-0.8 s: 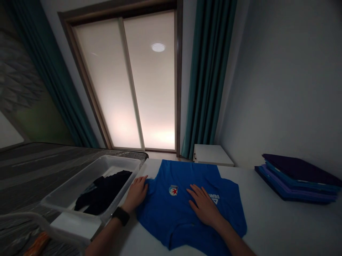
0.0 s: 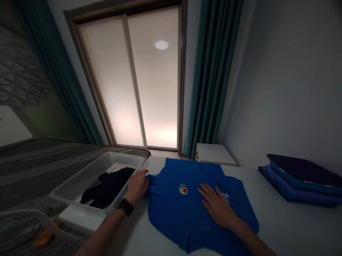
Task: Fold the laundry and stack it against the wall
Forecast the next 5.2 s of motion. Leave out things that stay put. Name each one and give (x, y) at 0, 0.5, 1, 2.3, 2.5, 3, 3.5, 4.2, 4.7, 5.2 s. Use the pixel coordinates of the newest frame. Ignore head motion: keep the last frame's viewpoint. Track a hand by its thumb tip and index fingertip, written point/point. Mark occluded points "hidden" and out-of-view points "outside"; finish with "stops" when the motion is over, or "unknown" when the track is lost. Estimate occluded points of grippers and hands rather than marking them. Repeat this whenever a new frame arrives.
blue T-shirt with chest logos: (199, 201) (199, 202) (200, 200) (197, 193) (197, 192) (199, 193) (199, 194) (198, 194) (199, 195) (197, 197)
left hand: (146, 178)/(148, 172) (159, 199)/(163, 186) (171, 182)/(173, 172) (162, 168)/(165, 165) (168, 162)/(168, 159) (168, 155)/(169, 151) (168, 164)/(169, 160) (165, 158)/(164, 156) (168, 163)/(168, 158) unknown
right hand: (200, 201)/(196, 189) (202, 201)/(198, 189) (201, 201)/(197, 188) (179, 177)/(177, 172) (179, 177)/(177, 172) (180, 177)/(177, 172) (180, 177)/(177, 172) (179, 176)/(179, 170) (179, 177)/(179, 170) (178, 183)/(178, 175)

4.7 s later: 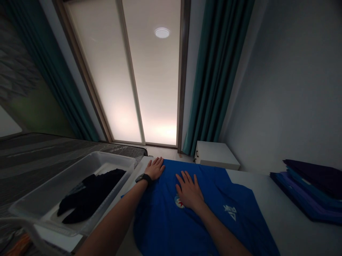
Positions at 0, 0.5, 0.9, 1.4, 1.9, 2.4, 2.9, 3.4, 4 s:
blue T-shirt with chest logos: (199, 205) (198, 212) (198, 212) (197, 213) (196, 214) (200, 212) (195, 214) (193, 211) (194, 211)
right hand: (176, 184)/(176, 175) (174, 193)/(176, 181) (176, 192)/(177, 181) (201, 179)/(198, 173) (201, 183)/(201, 174) (232, 186)/(235, 179) (226, 194)/(226, 184) (226, 193)/(226, 183) (226, 188)/(224, 184)

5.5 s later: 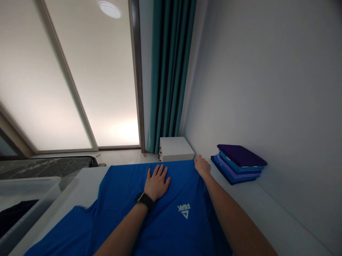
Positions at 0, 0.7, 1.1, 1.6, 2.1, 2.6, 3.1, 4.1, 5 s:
left hand: (170, 177)/(167, 167) (166, 176)/(163, 173) (171, 177)/(172, 166) (170, 176)/(166, 168) (170, 177)/(165, 171) (171, 177)/(165, 170) (169, 176)/(167, 169) (126, 173)/(122, 165) (121, 178)/(116, 170)
right hand: (196, 160)/(197, 160) (190, 166)/(188, 161) (176, 171)/(172, 165) (186, 167)/(185, 162) (182, 167)/(178, 161) (188, 165)/(185, 161) (185, 168)/(181, 162) (172, 174)/(175, 165) (177, 177)/(182, 167)

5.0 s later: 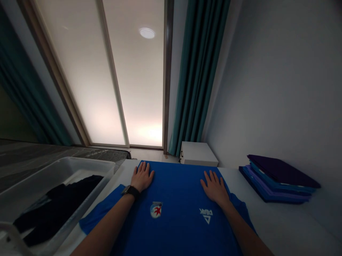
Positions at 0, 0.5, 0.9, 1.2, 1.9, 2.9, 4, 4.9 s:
left hand: (153, 171)/(149, 164) (148, 172)/(143, 165) (148, 172)/(143, 165) (148, 171)/(143, 164) (172, 189)/(170, 177) (170, 186)/(168, 174) (170, 190)/(171, 179) (200, 212)/(202, 199)
right hand: (201, 180)/(206, 172) (201, 181)/(204, 174) (194, 184)/(197, 175) unknown

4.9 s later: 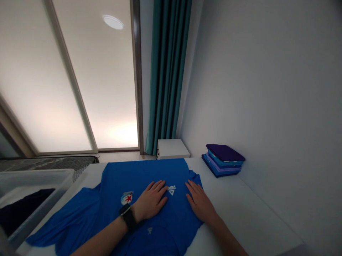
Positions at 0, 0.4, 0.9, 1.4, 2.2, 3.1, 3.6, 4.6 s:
left hand: (167, 198)/(170, 187) (189, 189)/(190, 188) (188, 190)/(190, 187) (187, 191)/(190, 187) (199, 207)/(199, 203) (192, 229)/(194, 229) (182, 233)/(184, 231) (181, 218)/(188, 216)
right hand: (187, 193)/(186, 183) (204, 187)/(198, 179) (199, 177)/(197, 172) (208, 174)/(207, 175) (214, 182)/(213, 183) (218, 187)/(214, 183) (217, 187)/(213, 184) (205, 187)/(198, 185)

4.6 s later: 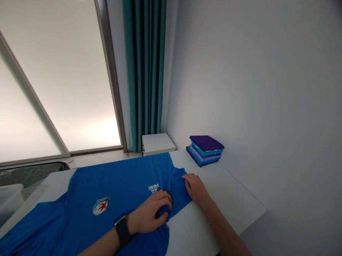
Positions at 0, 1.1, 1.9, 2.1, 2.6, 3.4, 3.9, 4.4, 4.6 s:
left hand: (165, 215)/(172, 212) (179, 172)/(182, 172) (184, 164)/(184, 166) (185, 164)/(185, 165) (172, 165)/(174, 163) (161, 186)/(164, 175) (173, 203)/(178, 186) (181, 224)/(187, 199) (181, 226)/(188, 202)
right hand: (189, 179)/(182, 178) (200, 182)/(198, 182) (203, 181)/(198, 180) (204, 182)/(200, 180) (204, 178)/(201, 178) (186, 190)/(182, 182) (186, 192)/(184, 177) (188, 180)/(184, 172) (183, 181)/(180, 171)

